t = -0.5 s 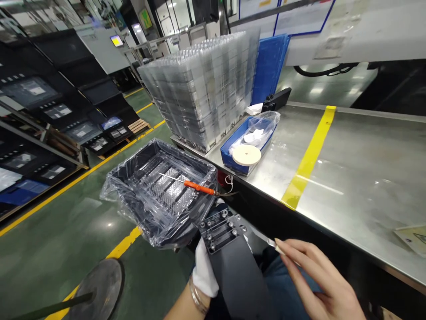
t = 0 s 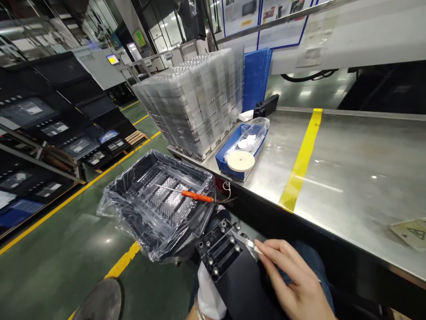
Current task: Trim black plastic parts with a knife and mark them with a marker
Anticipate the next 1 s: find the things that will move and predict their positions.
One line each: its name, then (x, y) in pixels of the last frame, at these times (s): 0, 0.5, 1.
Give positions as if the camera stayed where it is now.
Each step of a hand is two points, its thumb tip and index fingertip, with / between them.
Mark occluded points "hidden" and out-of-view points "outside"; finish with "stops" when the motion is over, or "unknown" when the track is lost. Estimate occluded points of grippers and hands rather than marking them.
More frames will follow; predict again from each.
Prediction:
black plastic housing: hidden (234, 265) (239, 282)
trimming knife with pale handle: (255, 247) (269, 242) (276, 247)
right hand: (265, 255)/(252, 245) (276, 253)/(265, 243) (280, 256)/(269, 249)

